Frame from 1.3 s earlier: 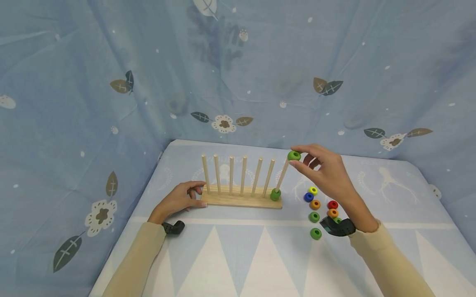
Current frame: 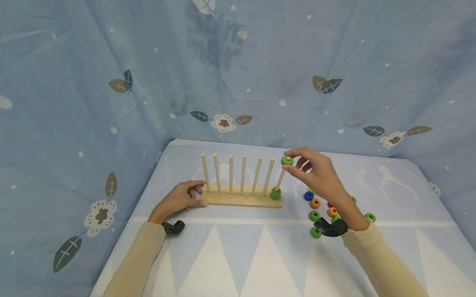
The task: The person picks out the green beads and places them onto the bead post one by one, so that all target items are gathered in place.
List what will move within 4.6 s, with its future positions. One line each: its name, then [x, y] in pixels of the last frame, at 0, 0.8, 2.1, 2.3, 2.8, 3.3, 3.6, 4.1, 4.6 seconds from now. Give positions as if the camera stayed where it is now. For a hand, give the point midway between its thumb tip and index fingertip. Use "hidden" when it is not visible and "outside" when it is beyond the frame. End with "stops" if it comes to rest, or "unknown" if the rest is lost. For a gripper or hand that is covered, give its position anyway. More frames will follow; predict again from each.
green wooden bead: [287, 161] [283, 173] [277, 190] stops
right hand: [283, 162] [279, 175] [274, 192] [275, 190] [287, 186] [304, 197] [316, 207] [330, 217] [337, 223]

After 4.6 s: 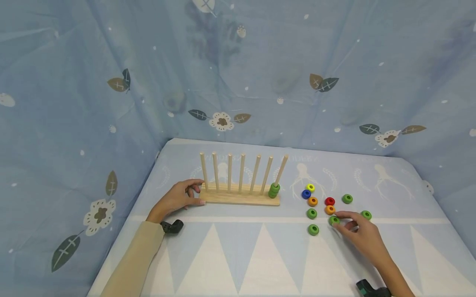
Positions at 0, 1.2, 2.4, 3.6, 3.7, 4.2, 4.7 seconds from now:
green wooden bead: [334, 221] [334, 221] [342, 209] [339, 195] [338, 195] [335, 190] [331, 186]
right hand: [333, 222] [333, 223] [340, 210] [338, 197] [337, 196] [334, 192] [329, 187]

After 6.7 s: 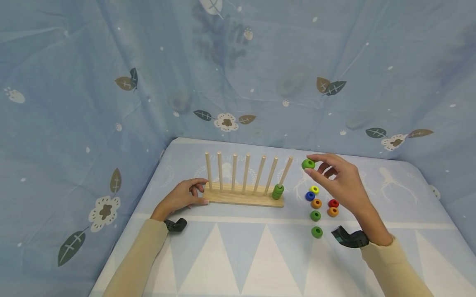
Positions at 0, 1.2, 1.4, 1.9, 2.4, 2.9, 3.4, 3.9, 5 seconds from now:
green wooden bead: [308, 164] [297, 157] [295, 156] [292, 155] [292, 158] [291, 160] [290, 159] [290, 162] [283, 178]
right hand: [307, 166] [295, 159] [293, 158] [290, 156] [289, 159] [288, 160] [288, 160] [287, 163] [280, 181]

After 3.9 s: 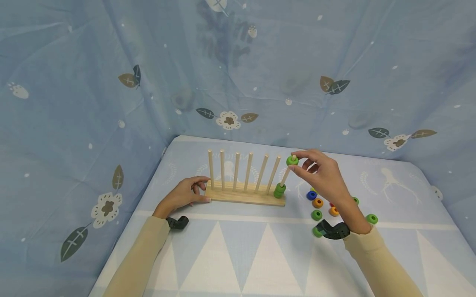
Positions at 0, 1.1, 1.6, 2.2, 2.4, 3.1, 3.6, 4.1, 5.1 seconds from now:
green wooden bead: [292, 161] [285, 177] [283, 182] stops
right hand: [290, 162] [282, 180] [282, 184] [282, 184] [285, 184] [308, 194] [334, 203] [353, 210] [370, 217]

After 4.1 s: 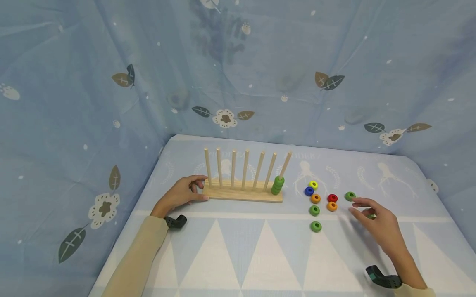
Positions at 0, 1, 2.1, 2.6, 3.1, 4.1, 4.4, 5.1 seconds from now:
green wooden bead: [370, 214] [368, 213] [367, 214] [368, 211] [365, 206] [352, 194] [347, 189] [337, 179]
right hand: [349, 205] [366, 212] [365, 214] [366, 210] [364, 205] [350, 194] [345, 190] [335, 180]

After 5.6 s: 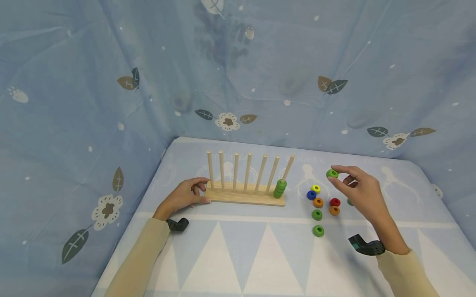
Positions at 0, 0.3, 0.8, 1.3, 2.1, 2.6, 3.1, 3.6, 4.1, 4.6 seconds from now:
green wooden bead: [332, 174] [327, 171] [320, 167] [314, 162] [302, 155] [299, 155] [294, 155] [291, 161] [288, 168] [285, 175]
right hand: [330, 175] [325, 171] [318, 167] [312, 163] [301, 155] [296, 156] [292, 156] [289, 162] [285, 171] [282, 177]

